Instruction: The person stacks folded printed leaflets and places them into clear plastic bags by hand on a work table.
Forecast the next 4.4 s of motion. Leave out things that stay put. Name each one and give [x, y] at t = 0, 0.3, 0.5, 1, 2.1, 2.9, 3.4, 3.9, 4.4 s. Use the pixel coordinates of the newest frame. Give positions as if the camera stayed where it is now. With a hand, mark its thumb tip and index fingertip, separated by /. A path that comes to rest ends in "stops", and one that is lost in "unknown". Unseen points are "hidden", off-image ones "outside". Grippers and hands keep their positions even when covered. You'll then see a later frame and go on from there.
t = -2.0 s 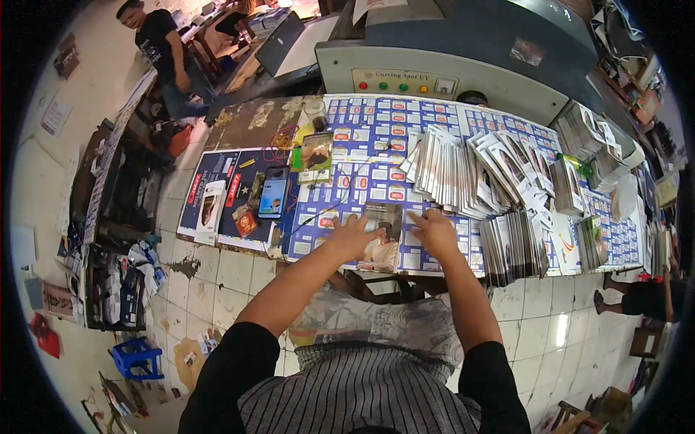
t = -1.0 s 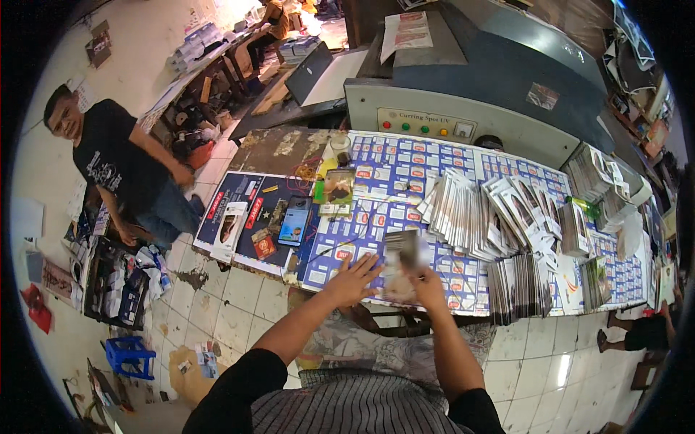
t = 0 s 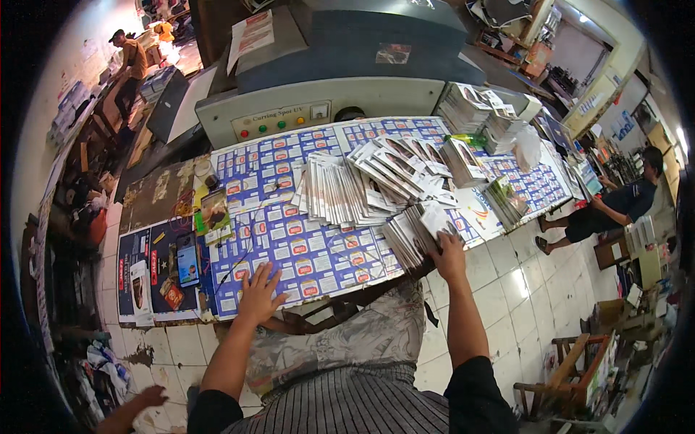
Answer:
folded printed leaflet: [437, 222] [377, 246] [332, 274] [320, 272] [296, 268] [292, 263] [295, 262] [288, 269] [289, 270]
left hand: [286, 292]/[278, 269] [304, 289]/[298, 270] [311, 278]/[327, 272] [299, 280]/[297, 267] [280, 281]/[297, 269] [273, 280]/[276, 260] [300, 289]/[291, 265] [279, 278]/[274, 258] [275, 279]/[270, 258]
right hand: [431, 244]/[440, 232] [392, 250]/[394, 234] [346, 274]/[351, 256] [335, 285]/[327, 273] [316, 285]/[314, 276] [313, 255]/[317, 252] [315, 265]/[313, 258] [306, 278]/[300, 259] [295, 285]/[288, 263]

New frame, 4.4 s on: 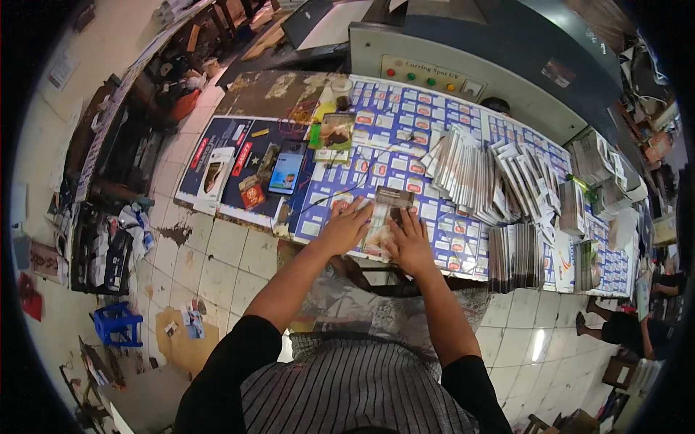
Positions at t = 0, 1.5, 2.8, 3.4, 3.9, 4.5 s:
left hand: [368, 224]/[373, 202] [368, 244]/[374, 210] [362, 243]/[386, 213] [360, 243]/[386, 216] [361, 244]/[387, 214] [358, 239]/[379, 211]
right hand: [386, 240]/[390, 215] [383, 241]/[388, 216] [444, 245]/[458, 230] [421, 220]/[423, 201] [420, 233]/[416, 213] [410, 243]/[406, 225]

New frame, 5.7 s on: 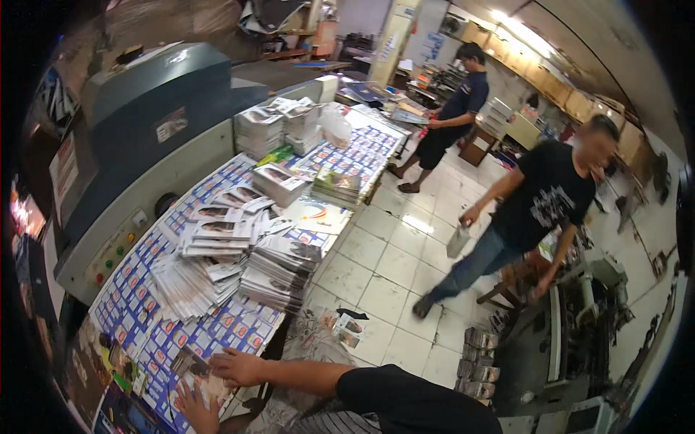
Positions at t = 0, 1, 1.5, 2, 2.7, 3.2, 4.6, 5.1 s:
folded printed leaflet: [202, 376] [197, 365] [205, 373] [210, 378] [191, 374] [203, 380] [278, 70] [210, 240]
left hand: [216, 394]/[196, 378] [219, 370]/[201, 356] [205, 365]/[188, 352] [202, 363]/[183, 349] [206, 386]/[189, 376] [209, 390]/[193, 378] [205, 384]/[190, 376] [205, 386]/[190, 380]
right hand: [229, 383]/[214, 368] [201, 345]/[202, 334] [193, 346]/[188, 328] [246, 385]/[219, 361] [214, 375]/[213, 359] [213, 365]/[217, 360] [289, 131]/[293, 110] [238, 263]/[229, 243]

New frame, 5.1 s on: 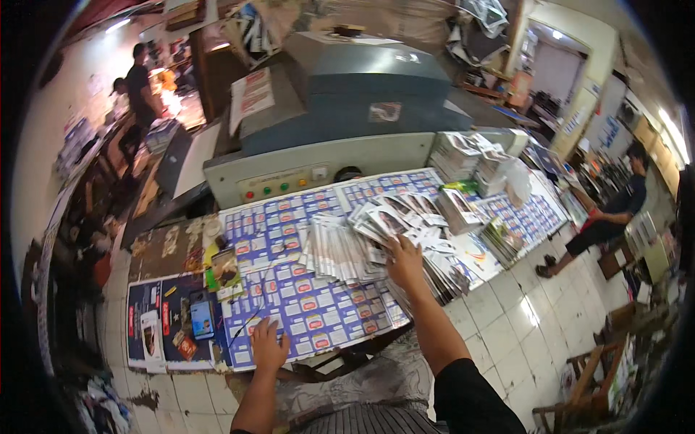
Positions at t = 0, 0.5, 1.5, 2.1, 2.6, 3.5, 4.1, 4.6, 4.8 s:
folded printed leaflet: [383, 226] [402, 229] [402, 229] hidden hidden hidden hidden hidden hidden
folded printed leaflet: hidden hidden [405, 281] [321, 327] [340, 322] [317, 328] [298, 330] [315, 319] [319, 318]
left hand: [284, 334]/[275, 321] [278, 335]/[269, 321] [293, 330]/[286, 317] [319, 337]/[326, 329] [333, 345]/[335, 332] [292, 337]/[317, 325] [285, 332]/[303, 325] [290, 325]/[279, 310] [306, 330]/[312, 315]
right hand: [390, 256]/[392, 237] [327, 320]/[328, 302] [411, 297]/[413, 287] [331, 349]/[336, 321] [343, 346]/[343, 323] [344, 341]/[345, 329] [307, 318]/[302, 308] [337, 311]/[341, 299] [340, 308]/[344, 298]

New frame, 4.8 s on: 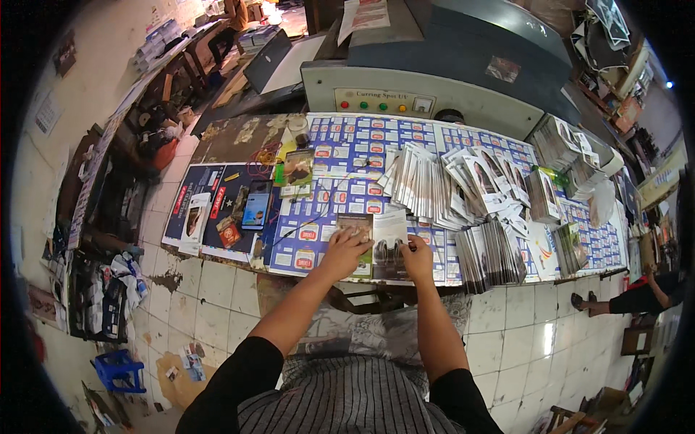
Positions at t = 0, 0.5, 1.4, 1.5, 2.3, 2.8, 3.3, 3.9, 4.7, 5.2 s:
folded printed leaflet: [376, 245] [363, 242] [354, 242] [355, 242] [364, 249] stops
left hand: [358, 253]/[370, 240] [360, 271]/[366, 238] [333, 253]/[336, 234] [336, 252]/[339, 233] [342, 243]/[346, 227] [348, 265]/[352, 233] unknown
right hand: [401, 243]/[408, 234] [373, 251]/[371, 233] [356, 258]/[358, 231] [357, 258]/[360, 231] [363, 259]/[364, 234] [362, 257]/[364, 230] [360, 259]/[364, 229] [361, 259]/[365, 230] [365, 256]/[369, 229] [409, 249]/[423, 228]

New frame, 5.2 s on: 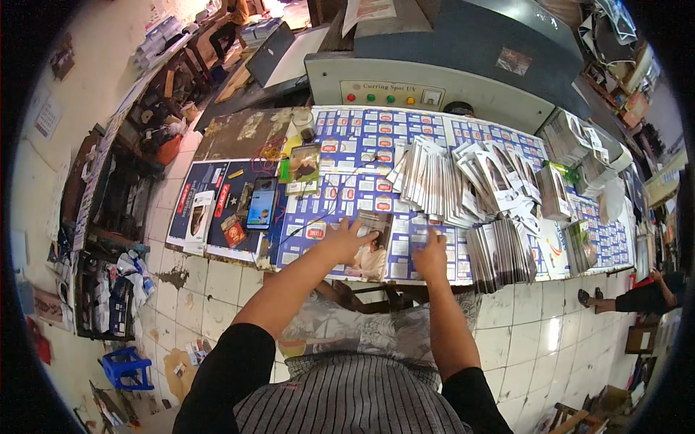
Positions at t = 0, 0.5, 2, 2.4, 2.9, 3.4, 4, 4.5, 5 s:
folded printed leaflet: [369, 246] [370, 247] [370, 244] [365, 244] [380, 261] [539, 189] hidden hidden hidden
folded printed leaflet: hidden hidden hidden hidden hidden hidden [529, 222] [486, 251] [378, 251]
left hand: [351, 264]/[377, 232] [349, 264]/[376, 233] [352, 262]/[361, 231] [347, 260]/[351, 239] [373, 250]/[378, 251] [362, 253]/[356, 232] [362, 260]/[358, 242] [369, 264]/[364, 246] [373, 264]/[386, 257]
right hand: [418, 247]/[432, 226] [410, 224]/[409, 205] [420, 252]/[427, 229] [368, 256]/[373, 248] [389, 267]/[387, 256] [538, 228]/[541, 212] [524, 225]/[539, 215] [502, 266]/[503, 254] [377, 294]/[391, 256]

